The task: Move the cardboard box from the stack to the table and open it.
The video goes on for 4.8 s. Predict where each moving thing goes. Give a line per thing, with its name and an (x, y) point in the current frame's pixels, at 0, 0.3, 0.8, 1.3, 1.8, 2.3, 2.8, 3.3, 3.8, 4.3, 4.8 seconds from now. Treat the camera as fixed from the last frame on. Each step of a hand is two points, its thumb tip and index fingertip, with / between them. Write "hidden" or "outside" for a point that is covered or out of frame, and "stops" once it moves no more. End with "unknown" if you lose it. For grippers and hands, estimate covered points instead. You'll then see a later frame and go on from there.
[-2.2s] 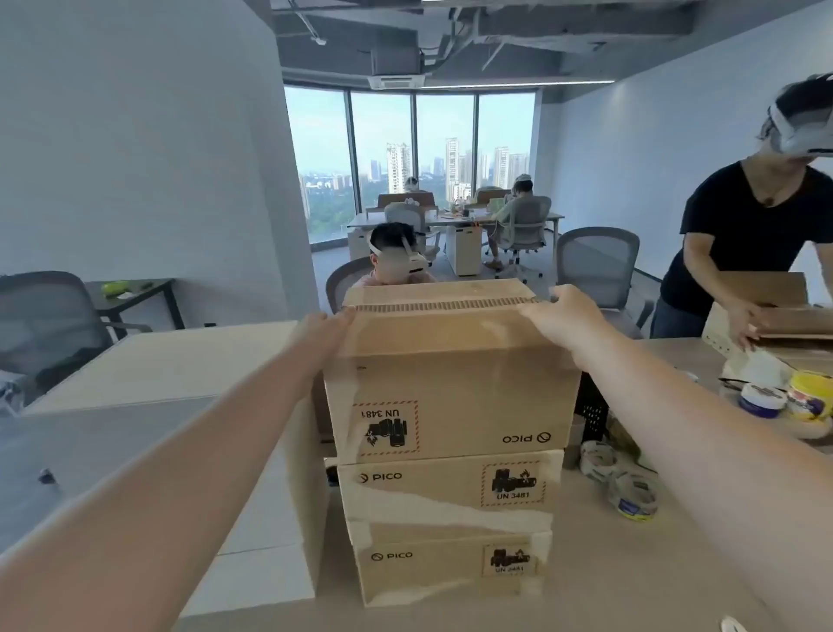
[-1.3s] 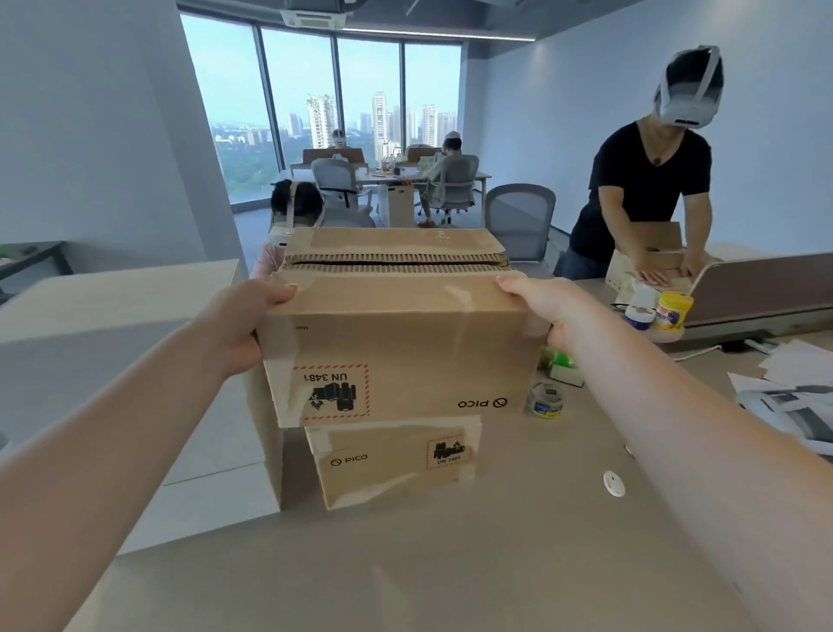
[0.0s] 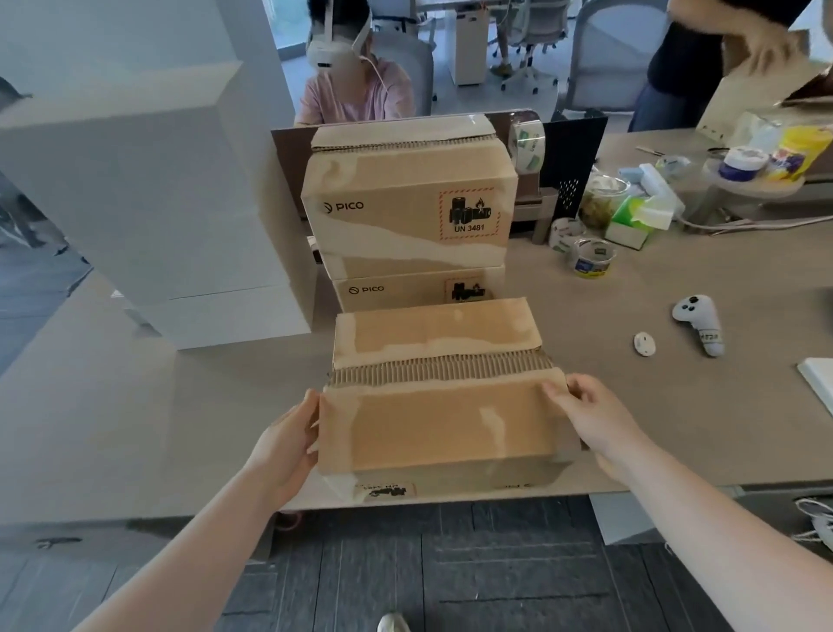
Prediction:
brown cardboard box: (442, 397) (447, 415) (455, 414) (450, 413) (447, 411) (422, 409) (429, 430) (430, 438) (417, 423) (441, 414) (440, 425)
left hand: (315, 393)/(340, 397) (320, 412)/(327, 413) (328, 405)/(333, 383) (344, 366)/(336, 374) (341, 287)/(315, 268) (336, 322)/(314, 303) (351, 404)/(334, 371) (401, 461)/(386, 381) (293, 350)/(312, 297) (346, 389)/(313, 355) (321, 381)/(328, 373)
right hand: (545, 377)/(550, 396) (564, 383)/(558, 393) (560, 389)/(541, 383) (551, 374)/(525, 362) (498, 403)/(505, 391) (500, 432)/(502, 414) (478, 492)/(484, 442) (450, 458)/(459, 426) (437, 403)/(442, 407) (543, 354)/(579, 349) (531, 386)/(541, 362)

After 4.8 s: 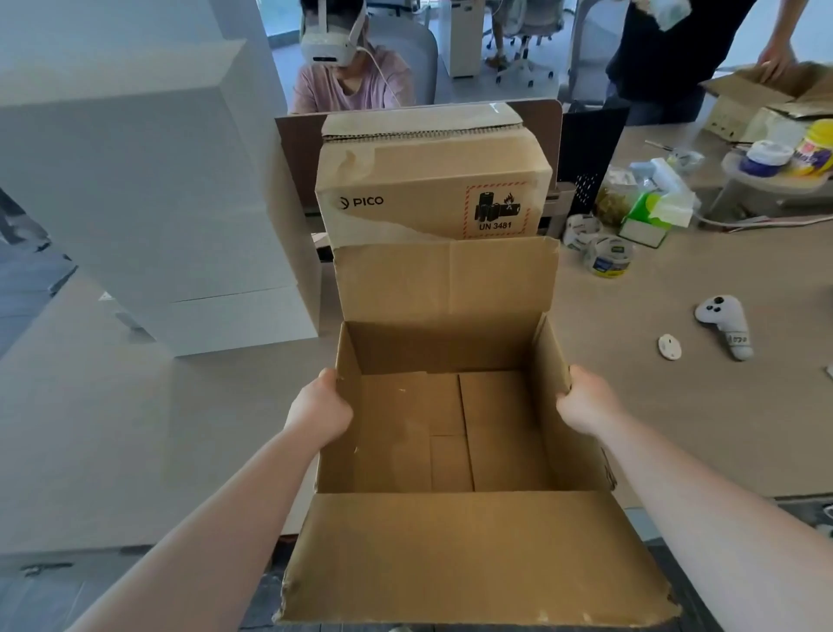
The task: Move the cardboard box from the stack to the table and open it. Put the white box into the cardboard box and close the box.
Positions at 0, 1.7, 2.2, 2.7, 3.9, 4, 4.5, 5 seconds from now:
brown cardboard box: (453, 430) (472, 372) stops
white box: (137, 137) (135, 136) (166, 167) (233, 236) (455, 388) (454, 399) (458, 397) (455, 404)
left hand: (337, 392)/(343, 382) outside/(19, 112) unknown
right hand: (563, 395)/(571, 368) (220, 42)/(190, 90) unknown

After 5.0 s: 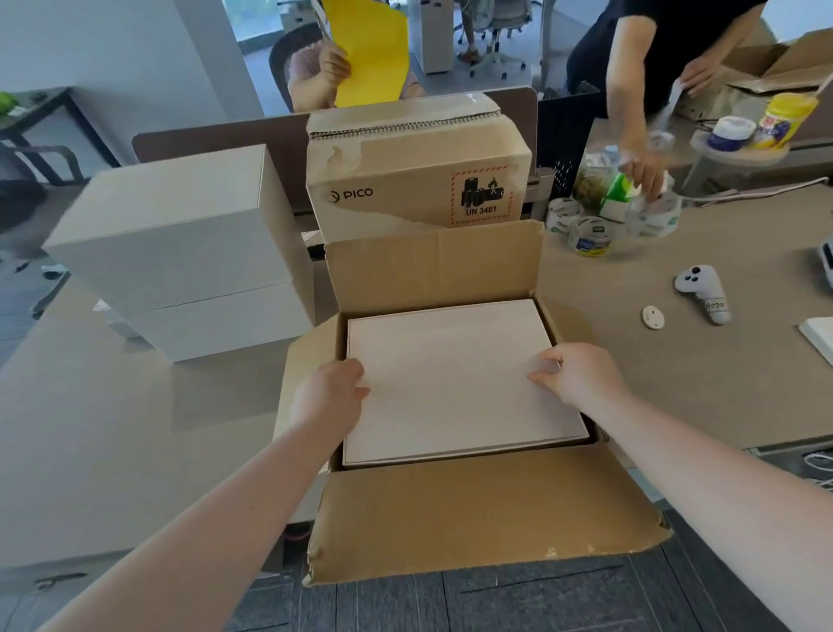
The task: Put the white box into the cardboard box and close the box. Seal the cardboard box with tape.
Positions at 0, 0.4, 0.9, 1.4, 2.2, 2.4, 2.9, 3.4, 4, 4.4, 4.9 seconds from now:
brown cardboard box: (458, 417) (461, 410) (459, 404) (462, 405) (459, 402) (458, 397) (458, 395) (459, 390) (457, 395) (454, 378) (454, 378)
roll of clear packing tape: (653, 214) (653, 214) (653, 214) (653, 214) (653, 214) (653, 214) (653, 214) (653, 214) (653, 214) (653, 214) (599, 234)
left hand: (358, 380)/(357, 372) (316, 373)/(273, 391) (276, 358)/(248, 363) (369, 333)/(371, 360) (310, 447)/(346, 406) (346, 497)/(364, 437) (353, 393)/(334, 383) (375, 376)/(366, 351) (411, 335)/(388, 340) (479, 272)/(467, 283) (533, 255)/(532, 262)
right hand: (528, 372)/(544, 352) (557, 338)/(584, 355) (605, 335)/(645, 343) (523, 298)/(517, 332) (514, 263)/(517, 198) (506, 255)/(492, 217) (477, 331)/(502, 330) (482, 373)/(474, 332) (506, 303)/(506, 300) (585, 261)/(584, 269) (576, 283)/(570, 274)

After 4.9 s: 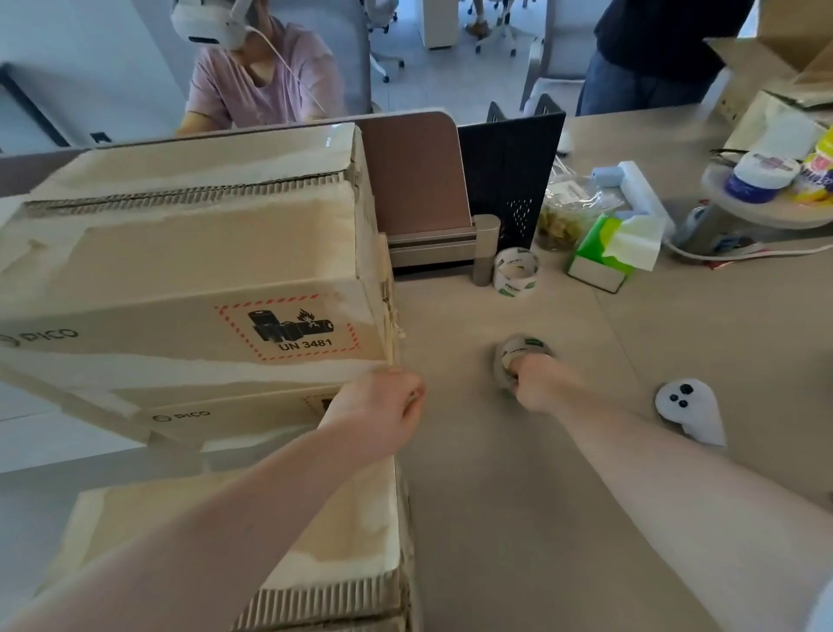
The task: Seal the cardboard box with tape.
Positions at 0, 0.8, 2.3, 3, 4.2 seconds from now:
roll of clear packing tape: (523, 364) (484, 405) (151, 492) (123, 525) (15, 522)
left hand: (418, 391)/(421, 395) (445, 341)/(443, 334) (110, 454)/(163, 417) (50, 420)/(51, 436) (8, 450)/outside
right hand: (515, 389)/(513, 367) (515, 422)/(498, 406) (178, 588)/(208, 400) (173, 462)/(149, 488) outside/(60, 517)

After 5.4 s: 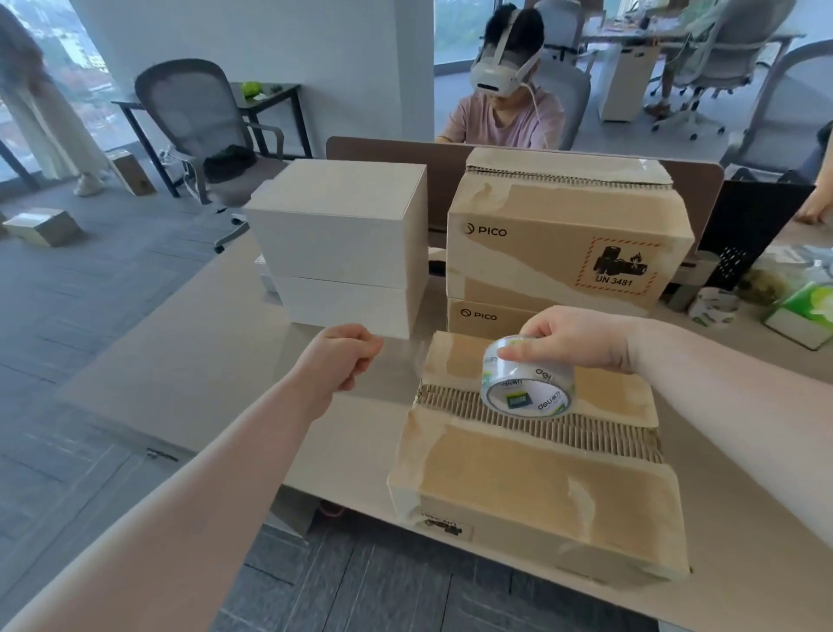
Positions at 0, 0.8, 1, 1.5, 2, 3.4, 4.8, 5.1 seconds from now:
roll of clear packing tape: (527, 381) (534, 403) (538, 408) (540, 411) (537, 408) (681, 437) (741, 483) (760, 446)
left hand: (379, 344)/(363, 352) (382, 378)/(364, 384) (392, 386)/(375, 394) (416, 404)/(407, 412) (394, 387)/(377, 380) (470, 385)/(466, 349) (498, 387)/(484, 350) (500, 389)/(485, 351)
right hand: (491, 350)/(535, 367) (469, 384)/(517, 382) (473, 390)/(520, 390) (474, 392)/(516, 388) (469, 388)/(517, 386) (604, 402)/(668, 418) (692, 457)/(743, 472) (716, 417)/(769, 432)

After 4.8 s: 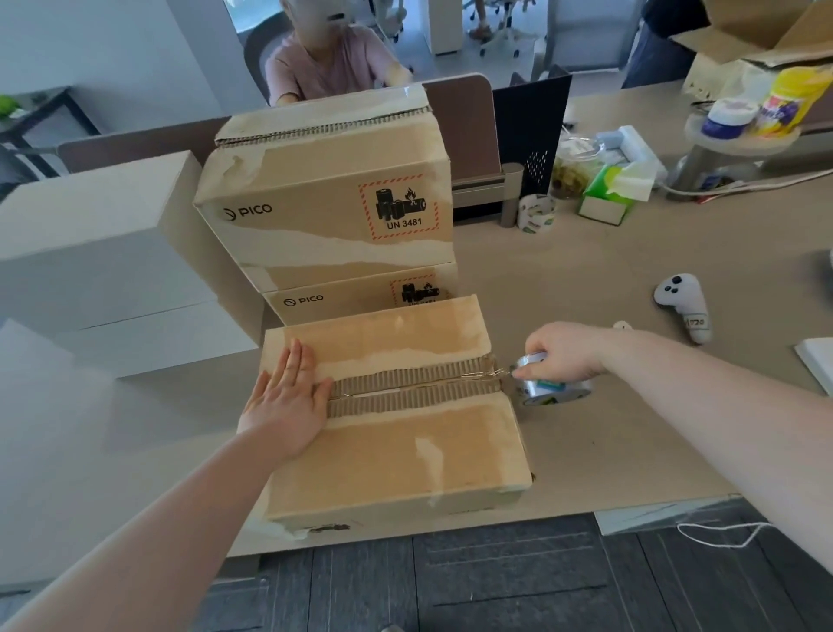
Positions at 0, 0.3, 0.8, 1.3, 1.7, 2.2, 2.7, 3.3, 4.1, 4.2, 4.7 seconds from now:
roll of clear packing tape: (552, 379) (550, 343) (547, 376) (534, 385) (535, 387) (556, 392) (559, 391) (554, 381) (562, 392) (558, 391) (557, 382)
left hand: (325, 374)/(305, 339) (327, 376)/(306, 340) (324, 376)/(305, 340) (354, 360)/(346, 323) (520, 349)/(512, 318) (513, 356)/(511, 323) (516, 358)/(495, 359) (564, 377)/(548, 365) (572, 384)/(536, 387) (571, 384)/(531, 386) (570, 370)/(535, 380)
right hand: (512, 371)/(551, 368) (513, 330)/(552, 328) (513, 363)/(546, 358) (497, 368)/(536, 373) (510, 372)/(540, 375) (525, 382)/(561, 381) (533, 371)/(572, 379) (539, 375)/(568, 371) (574, 343)/(577, 346) (570, 357)/(575, 360) (613, 330)/(633, 327)

